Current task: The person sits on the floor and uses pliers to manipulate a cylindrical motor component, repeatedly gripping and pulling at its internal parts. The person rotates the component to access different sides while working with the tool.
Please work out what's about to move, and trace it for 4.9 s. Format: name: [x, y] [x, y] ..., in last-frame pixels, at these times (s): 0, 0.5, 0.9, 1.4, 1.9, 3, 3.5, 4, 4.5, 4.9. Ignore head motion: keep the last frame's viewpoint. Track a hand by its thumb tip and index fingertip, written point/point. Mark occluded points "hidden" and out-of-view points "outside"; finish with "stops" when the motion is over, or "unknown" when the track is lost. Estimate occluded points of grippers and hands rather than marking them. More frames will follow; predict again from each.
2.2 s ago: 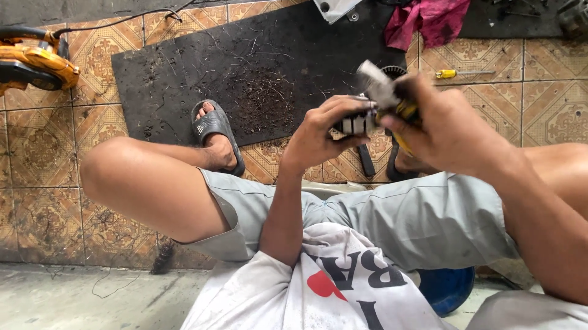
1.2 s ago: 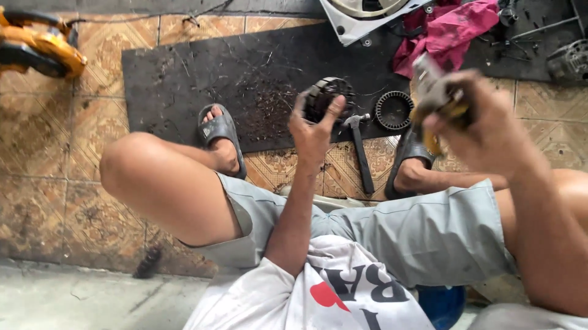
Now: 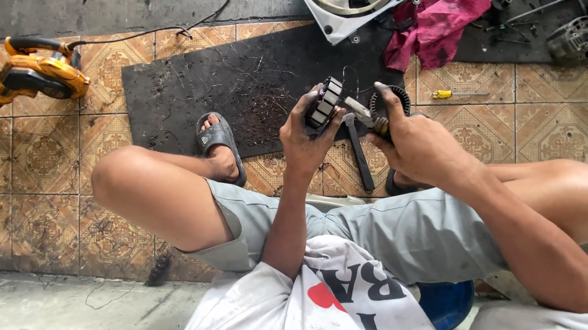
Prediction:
cylindrical slotted motor armature: [324, 104] [329, 105] [325, 105] [318, 105] [328, 108] [331, 107] [329, 103] [295, 99] [326, 104] [329, 107]
pliers with yellow-green handles: [379, 125] [378, 125] [370, 126] [367, 124] [372, 119] [373, 125] [377, 128] [389, 151] [410, 124] [388, 143]
left hand: [344, 113]/[314, 97] [347, 115]/[320, 95] [345, 115]/[312, 91] [340, 113]/[309, 88] [349, 116]/[322, 93] [346, 116]/[326, 96] [342, 116]/[330, 104] [311, 103]/[290, 95] [342, 116]/[320, 96] [339, 120]/[320, 100]
right hand: [372, 142]/[378, 90] [374, 143]/[379, 90] [369, 145]/[366, 114] [367, 142]/[365, 102] [371, 142]/[370, 99] [365, 144]/[361, 118] [365, 142]/[361, 121] [383, 178]/[375, 156] [403, 138]/[396, 94] [379, 155]/[375, 93]

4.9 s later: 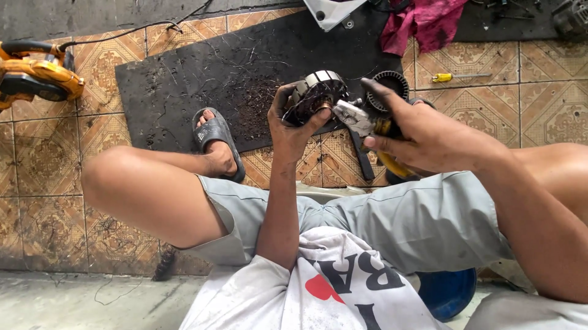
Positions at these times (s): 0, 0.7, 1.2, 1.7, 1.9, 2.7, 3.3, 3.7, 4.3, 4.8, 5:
cylindrical slotted motor armature: [316, 97] [272, 92] [252, 87] [279, 76] [274, 76] [278, 91] [297, 106] [294, 107] stops
pliers with yellow-green handles: [378, 132] [475, 110] [439, 137] [365, 123] [340, 185] [349, 157] [359, 114] [348, 119] [347, 121] [344, 122] [348, 117]
left hand: [327, 110]/[307, 90] [274, 87]/[268, 87] [253, 83]/[246, 81] [288, 78]/[271, 74] [262, 82]/[275, 78] [268, 91]/[275, 86] [275, 97]/[279, 94] [272, 98]/[279, 95] stops
right hand: [369, 144]/[363, 79] [471, 130]/[492, 102] [430, 165]/[444, 141] [367, 153]/[362, 134] [334, 195]/[332, 177] [349, 175]/[366, 173] [365, 135]/[386, 122] [349, 136]/[371, 132] [348, 141]/[377, 127] [345, 142]/[371, 127] [342, 136]/[373, 110]

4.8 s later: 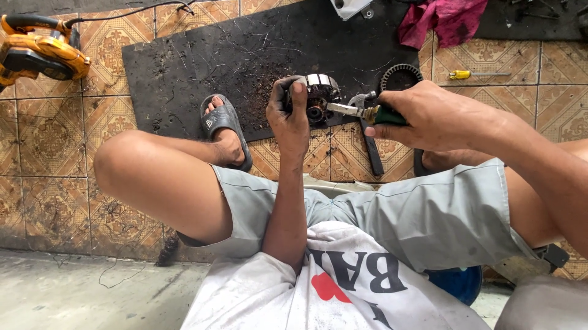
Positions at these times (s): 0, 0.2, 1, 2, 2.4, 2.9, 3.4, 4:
cylindrical slotted motor armature: [317, 98] [314, 98] [326, 106] [301, 93] [304, 92] [321, 96] [324, 96] [344, 132]
pliers with yellow-green handles: [370, 114] [376, 109] [383, 102] [417, 126] [477, 37] [389, 55] [363, 74] [361, 67]
left hand: [298, 86]/[304, 84] [293, 84]/[300, 82] [318, 83]/[327, 89] [304, 84]/[291, 79] [308, 83]/[296, 79] [325, 90]/[312, 81] [328, 92]/[316, 83] [358, 137]/[356, 111]
right hand: [370, 135]/[398, 120] [369, 129]/[403, 103] [385, 125]/[393, 100] [426, 152]/[433, 122] [457, 67]/[468, 58] [370, 96]/[398, 41] [354, 102]/[372, 67] [373, 63]/[370, 50]

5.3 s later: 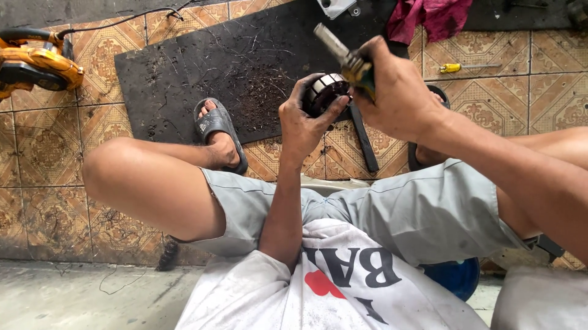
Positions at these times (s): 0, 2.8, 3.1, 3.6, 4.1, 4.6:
cylindrical slotted motor armature: [328, 95] [324, 96] [317, 91] [306, 90] stops
pliers with yellow-green handles: [354, 66] [353, 7] [385, 12] [366, 121] stops
left hand: [346, 100]/[323, 77] [337, 113]/[315, 80] [335, 108]/[305, 77] [324, 107]/[293, 81] [323, 104]/[290, 85] [323, 104]/[294, 88]
right hand: [356, 88]/[363, 58] outside/[369, 1] [384, 24]/[392, 12] [366, 137]/[362, 126] [375, 131]/[371, 95] [368, 135]/[365, 125]

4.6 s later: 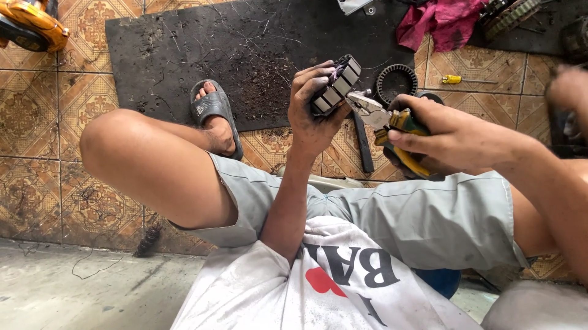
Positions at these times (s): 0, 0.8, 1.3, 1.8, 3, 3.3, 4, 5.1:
cylindrical slotted motor armature: [335, 86] [340, 85] [360, 114] [343, 91] [339, 95] [329, 86] [371, 117] [321, 91]
pliers with yellow-green handles: [390, 126] [392, 104] [411, 113] [405, 114] [391, 128] [389, 113] [420, 87] [381, 124]
left hand: [351, 101]/[326, 81] [363, 97]/[330, 71] [372, 126]/[366, 91] [343, 104]/[334, 66] [345, 131]/[325, 77] [324, 96]/[311, 66] [383, 134]/[378, 98] [308, 79]/[297, 65]
right hand: [391, 138]/[387, 128] [403, 119]/[406, 96] [409, 136]/[417, 96] [403, 132]/[412, 118] [394, 141]/[384, 130] [389, 139]/[395, 110] [416, 111]/[430, 76] [380, 136]/[380, 127]

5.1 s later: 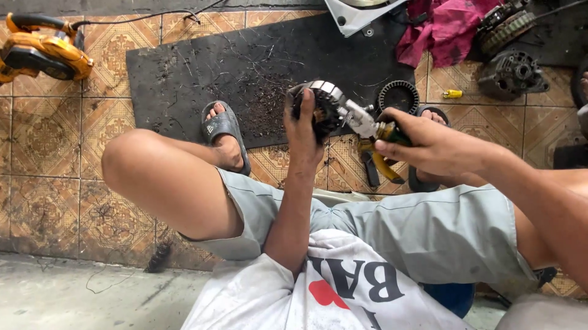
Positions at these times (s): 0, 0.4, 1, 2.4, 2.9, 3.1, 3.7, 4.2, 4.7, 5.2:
cylindrical slotted motor armature: [322, 107] [325, 109] [325, 108] [319, 101] [328, 107] [333, 110] [329, 107] [356, 121] [285, 100] [301, 81]
pliers with yellow-green handles: [378, 136] [377, 133] [376, 133] [391, 116] [377, 130] [379, 133] [390, 110] [417, 82] [404, 117] [395, 143]
left hand: [308, 96]/[298, 85] [312, 100]/[311, 91] [318, 99]/[316, 91] [311, 91]/[292, 83] [313, 97]/[313, 88] [319, 101]/[321, 90] [315, 102]/[317, 90] [361, 116]/[357, 109] [264, 95]/[277, 94] [295, 81]/[277, 75]
right hand: [377, 148]/[377, 139] [376, 145]/[376, 136] [374, 146]/[374, 133] [389, 134]/[400, 129] [381, 138]/[383, 104] [384, 142]/[383, 109] [381, 122]/[391, 110] [410, 103]/[422, 80] [435, 161]/[436, 157] [408, 161]/[413, 144]

